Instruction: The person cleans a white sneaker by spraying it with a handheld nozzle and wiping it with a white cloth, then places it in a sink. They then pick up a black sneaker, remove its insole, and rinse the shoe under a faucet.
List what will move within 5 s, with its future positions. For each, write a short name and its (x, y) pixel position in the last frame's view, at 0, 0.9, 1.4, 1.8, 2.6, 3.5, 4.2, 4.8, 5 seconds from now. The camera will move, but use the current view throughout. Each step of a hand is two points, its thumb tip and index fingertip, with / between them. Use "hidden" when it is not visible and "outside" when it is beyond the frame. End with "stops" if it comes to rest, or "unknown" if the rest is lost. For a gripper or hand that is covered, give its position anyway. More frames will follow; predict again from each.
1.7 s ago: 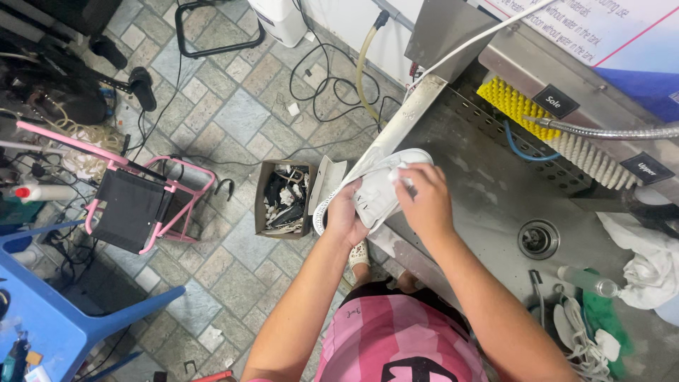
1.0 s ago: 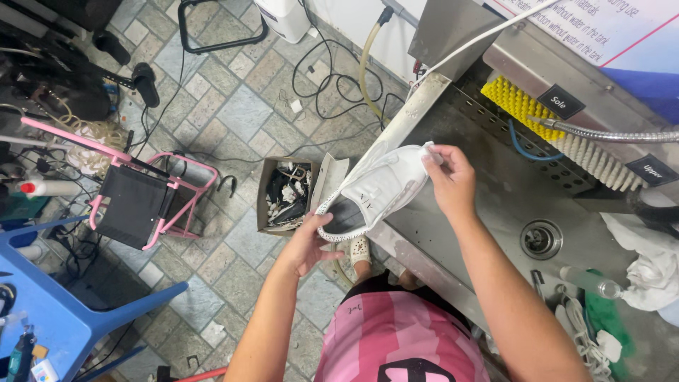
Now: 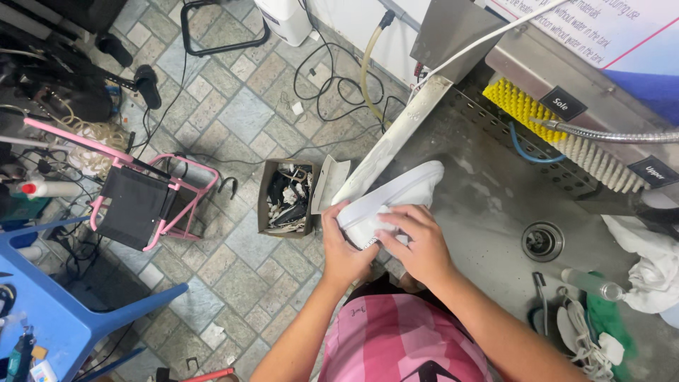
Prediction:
white sneaker with patterned heel: (389, 202) (393, 190) (392, 193) (388, 204) (386, 201) (386, 193) (380, 191) (424, 213) (465, 246)
small white cleaning sponge: (386, 218) (397, 213) (368, 231) (434, 183) (440, 177) (434, 181) (421, 165) (495, 192) (523, 252)
left hand: (375, 239)/(344, 203) (388, 234)/(364, 196) (383, 226)/(353, 190) (372, 230)/(336, 203) (360, 228)/(326, 206) (352, 238)/(335, 203) (346, 237)/(327, 224) (369, 252)/(350, 244) (405, 277)/(399, 261)
right hand: (386, 229)/(388, 214) (389, 220)/(395, 206) (374, 235)/(374, 219) (420, 200)/(426, 186) (432, 190)/(437, 177) (421, 191)/(432, 176) (423, 175)/(427, 161) (479, 207)/(490, 190) (510, 262)/(535, 250)

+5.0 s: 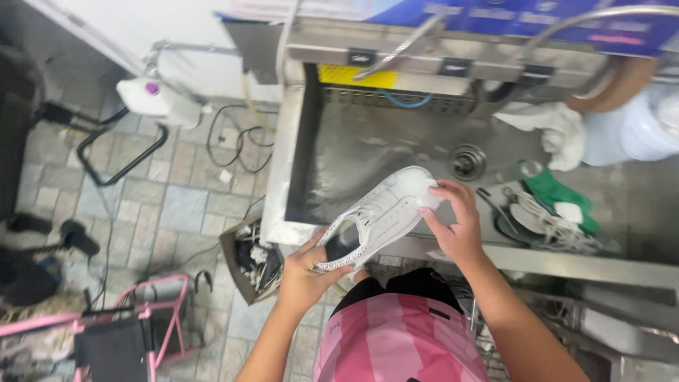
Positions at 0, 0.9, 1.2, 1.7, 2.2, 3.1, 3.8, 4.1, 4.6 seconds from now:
white sneaker with patterned heel: (377, 218) outside outside outside outside stops
small white cleaning sponge: (429, 196) outside outside outside outside hidden outside outside outside
left hand: (348, 270)/(337, 259) outside outside outside outside outside outside outside outside
right hand: (425, 211)/(435, 191) outside outside outside outside outside outside outside outside

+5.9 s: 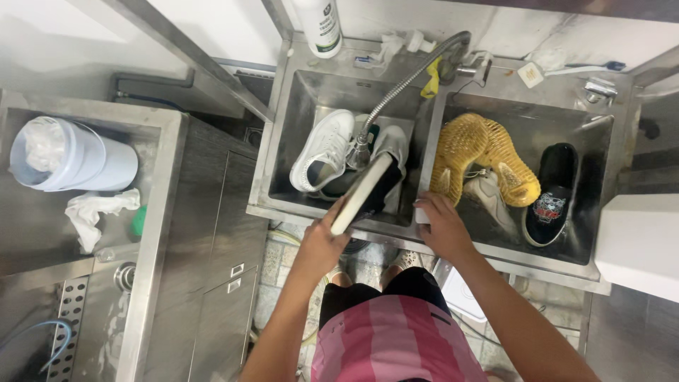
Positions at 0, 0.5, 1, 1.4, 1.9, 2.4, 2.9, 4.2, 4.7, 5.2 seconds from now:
small white cleaning sponge: (422, 214) (437, 217) (452, 219) stops
black slip-on sneaker with tiger embroidery: (367, 192) (383, 201) (296, 207) (292, 219) (499, 172) (485, 187) (521, 170) outside outside outside
left hand: (348, 233)/(340, 196) (353, 225)/(381, 199) (287, 227)/(264, 201) (259, 221)/(258, 207) (362, 205)/(370, 191) (356, 238)/(359, 231) (348, 248)/(352, 243) outside outside outside
right hand: (423, 229)/(418, 206) (421, 213)/(413, 165) (359, 203)/(344, 167) (354, 212)/(346, 202) (487, 214)/(496, 182) (490, 211)/(506, 198) (502, 198)/(505, 189) (144, 377)/(141, 358) outside outside

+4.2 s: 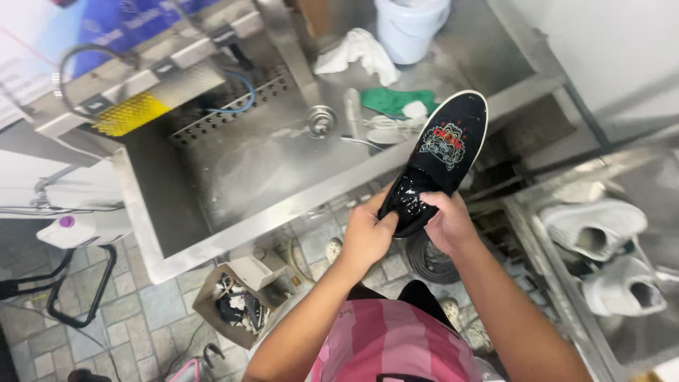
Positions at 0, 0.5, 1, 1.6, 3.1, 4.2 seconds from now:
black slip-on sneaker with tiger embroidery: (436, 162) (232, 96) (196, 86) (189, 89) (237, 152) (260, 165)
black insole: hidden hidden hidden (211, 146) (175, 187) (477, 202)
left hand: (391, 216)/(398, 183) (184, 156)/(215, 136) (210, 133)/(207, 127) (214, 147)/(205, 139) (163, 186)/(163, 203) (277, 189)/(266, 184)
right hand: (424, 194)/(416, 175) (252, 137)/(255, 114) (221, 133)/(217, 107) (219, 123)/(229, 104) (244, 145)/(253, 154) (454, 234)/(472, 230)

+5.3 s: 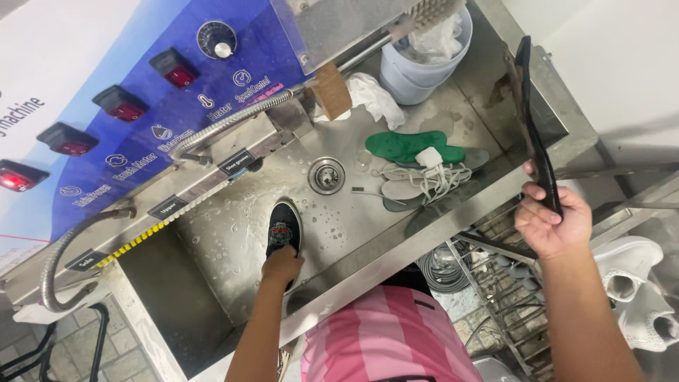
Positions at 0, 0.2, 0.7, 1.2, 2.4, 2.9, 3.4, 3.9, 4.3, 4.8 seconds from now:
black insole: (534, 125) (479, 159) (389, 226) (352, 234) (368, 217) (376, 214) (359, 212) (323, 223) stops
brown scrap of insole lining: (503, 89) (460, 105) (352, 191) (332, 193) (318, 193) (309, 185) stops
left hand: (302, 260)/(294, 257) (350, 222)/(343, 198) (376, 211)/(351, 161) (345, 205)/(333, 183) (324, 191)/(318, 191) (288, 216)/(279, 193) (272, 251)/(273, 235) (261, 256)/(260, 243) (254, 250)/(256, 244) (224, 238)/(274, 215)
right hand: (560, 189)/(531, 170) (500, 208)/(470, 199) (439, 237)/(391, 230) (389, 247)/(367, 220) (393, 210)/(370, 204) (391, 219)/(378, 204) (383, 224)/(364, 203) (301, 244)/(300, 219) stops

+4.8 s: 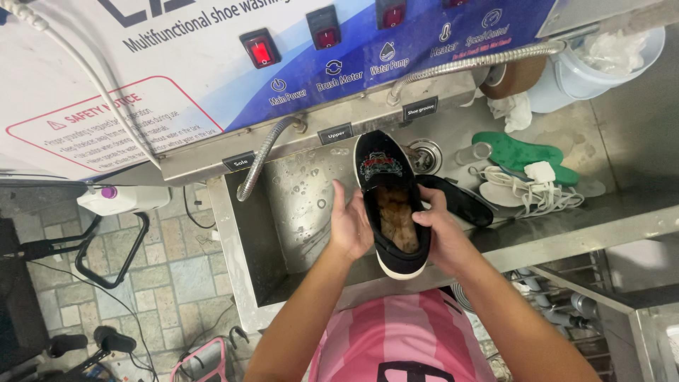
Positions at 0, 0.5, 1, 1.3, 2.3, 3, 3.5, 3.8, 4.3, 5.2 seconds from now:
black slip-on sneaker with tiger embroidery: (392, 204) (350, 214) (334, 225) (322, 227) (317, 224) (305, 227) (293, 219) (295, 224) (302, 227) (312, 233)
black insole: (456, 202) (437, 195) (446, 207) (422, 200) hidden hidden hidden hidden hidden hidden
left hand: (332, 180)/(383, 174) (309, 196)/(349, 185) (292, 213)/(338, 198) (281, 217)/(328, 197) (295, 220)/(316, 200) (285, 216)/(314, 201) (272, 210)/(301, 192) (273, 211)/(310, 196) (278, 206)/(320, 200) (300, 215)/(320, 207)
right hand: (415, 214)/(413, 187) (419, 208)/(427, 197) (437, 208)/(441, 187) (418, 211)/(428, 181) (362, 250)/(356, 226) (344, 265)/(346, 232) (345, 251)/(347, 236) (347, 256)/(342, 245) (348, 252)/(335, 246) (348, 272)/(350, 253)

